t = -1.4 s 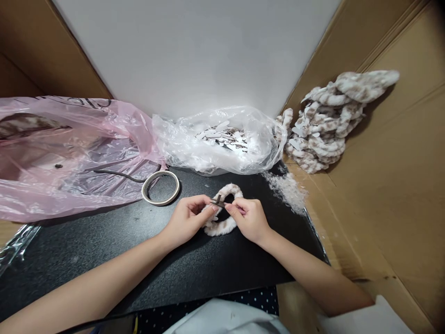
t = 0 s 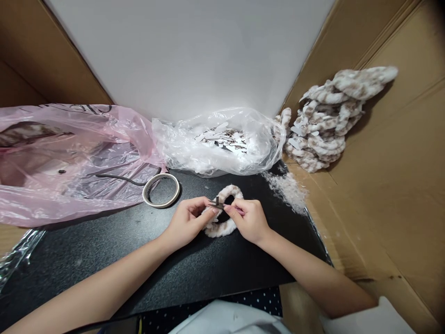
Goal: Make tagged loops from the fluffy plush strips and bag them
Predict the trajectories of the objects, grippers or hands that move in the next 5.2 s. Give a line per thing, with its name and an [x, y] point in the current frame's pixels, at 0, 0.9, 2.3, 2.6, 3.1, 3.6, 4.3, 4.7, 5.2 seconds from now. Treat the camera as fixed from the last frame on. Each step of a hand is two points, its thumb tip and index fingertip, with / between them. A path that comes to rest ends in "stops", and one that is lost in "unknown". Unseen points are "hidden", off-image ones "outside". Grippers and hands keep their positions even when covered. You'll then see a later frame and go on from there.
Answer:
pink thread snips: [225, 207] [225, 207] [319, 196] stops
roll of white tape: [161, 191] [161, 191] [161, 191] [161, 191] [163, 191] [198, 195] [184, 186] [203, 192] [198, 191]
left hand: [220, 210]/[217, 215] [219, 209]/[216, 214] [216, 202]/[207, 197] [213, 200]/[203, 199] [169, 206]/[164, 206] [200, 214]/[198, 217] [193, 197]/[189, 202] [203, 214]/[211, 210] [200, 206]/[192, 214]
right hand: [225, 206]/[236, 220] [225, 206]/[238, 220] [253, 193]/[250, 186] [213, 203]/[207, 201] [218, 198]/[212, 195] [211, 207]/[215, 198] [209, 231]/[217, 235] [211, 214]/[222, 205] [234, 219]/[236, 223]

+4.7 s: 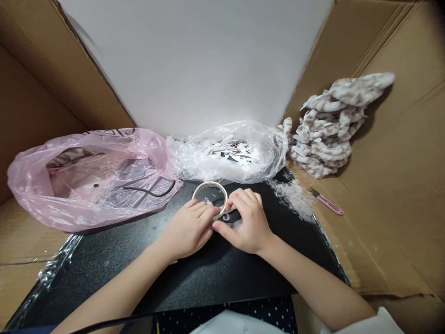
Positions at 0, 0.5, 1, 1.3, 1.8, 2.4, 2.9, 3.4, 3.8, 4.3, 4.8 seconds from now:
roll of white tape: [210, 200] [206, 199] [200, 199] [199, 196] [196, 195] [171, 193] stops
short strip of white tape: hidden [224, 221] [219, 214] [216, 217] [216, 204] [216, 187] [224, 183] [241, 179] [253, 174] [258, 226] hidden
left hand: [210, 221]/[218, 217] [208, 213]/[200, 221] [198, 205]/[200, 213] [204, 209]/[205, 212] [203, 205]/[205, 211] [182, 197]/[178, 203] [216, 208]/[215, 211] [228, 213]/[223, 217] [231, 205]/[234, 211] [225, 204]/[225, 205] [228, 212]/[225, 210]
right hand: [218, 221]/[227, 213] [238, 225]/[240, 229] [239, 215]/[247, 222] [229, 202]/[242, 203] [214, 211]/[215, 213] [232, 208]/[220, 181] [229, 207]/[231, 181] [226, 206]/[239, 176] [231, 202]/[248, 174] [245, 199]/[242, 212] [225, 210]/[237, 223]

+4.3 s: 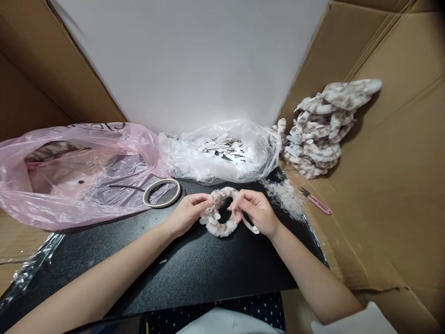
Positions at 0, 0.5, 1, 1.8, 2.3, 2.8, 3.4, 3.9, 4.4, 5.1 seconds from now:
white and brown plush loop: [222, 212] [222, 214] [219, 213] [228, 215] [223, 217] [226, 216] [230, 223] [230, 236] [226, 237] [218, 236]
short strip of white tape: [249, 225] hidden hidden [219, 202] [215, 199] [217, 201] [219, 204] [222, 204] [219, 207] [219, 224]
left hand: [217, 203]/[218, 204] [220, 211]/[217, 209] [217, 205]/[214, 206] [219, 220]/[224, 223] [217, 213]/[213, 213] [218, 215]/[222, 213] [219, 218]/[224, 218] [224, 218]/[224, 220] [225, 219]/[220, 224] [219, 218]/[210, 216]
right hand: [237, 198]/[235, 211] [218, 209]/[229, 222] [222, 207]/[228, 211] [228, 201]/[218, 208] [217, 216]/[215, 206] [219, 211]/[217, 205] [222, 203]/[221, 205] [220, 210]/[227, 196] [217, 215]/[224, 201] [224, 220]/[220, 217]

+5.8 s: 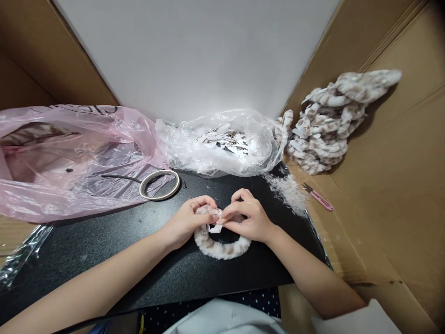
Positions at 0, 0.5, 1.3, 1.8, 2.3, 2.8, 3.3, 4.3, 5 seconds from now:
white and brown plush loop: [222, 234] [223, 225] [230, 221] [231, 228] [233, 229] [226, 225] [226, 226] [223, 232] [221, 230]
short strip of white tape: [217, 227] [214, 220] [217, 201] [222, 207] [227, 211] [224, 211] [223, 212] stops
left hand: [222, 218]/[214, 211] [215, 216]/[209, 210] [215, 216]/[215, 221] [219, 221]/[223, 224] [221, 220]/[223, 224] [216, 212]/[216, 218] [218, 212]/[225, 209] [220, 207]/[226, 211] [222, 210]/[217, 209]
right hand: [221, 220]/[220, 220] [231, 201]/[224, 197] [230, 207]/[217, 204] [223, 211]/[226, 197] [224, 213]/[232, 193] [225, 216]/[233, 202] [228, 216]/[228, 212] stops

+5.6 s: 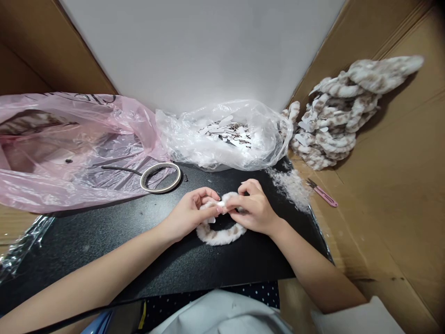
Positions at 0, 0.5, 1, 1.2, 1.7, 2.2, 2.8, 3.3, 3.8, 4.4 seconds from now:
white and brown plush loop: [222, 220] [237, 216] [236, 213] [236, 212] [235, 215] [226, 207] [224, 211] [224, 224] [224, 212] [211, 206]
left hand: [226, 208]/[218, 200] [222, 219]/[232, 219] [223, 220]/[230, 220] [224, 218]/[229, 221] [223, 212]/[226, 215] [225, 207]/[213, 198] [221, 202]/[221, 203] [217, 207]/[223, 201] [217, 203]/[215, 212] [214, 189]/[204, 194]
right hand: [231, 205]/[226, 209] [228, 196]/[230, 204] [227, 204]/[234, 193] [228, 202]/[241, 190] [229, 206]/[246, 194] [224, 213]/[231, 199] [225, 207]/[225, 197] [223, 203]/[230, 218] [225, 202]/[226, 208] [285, 180]/[286, 179]

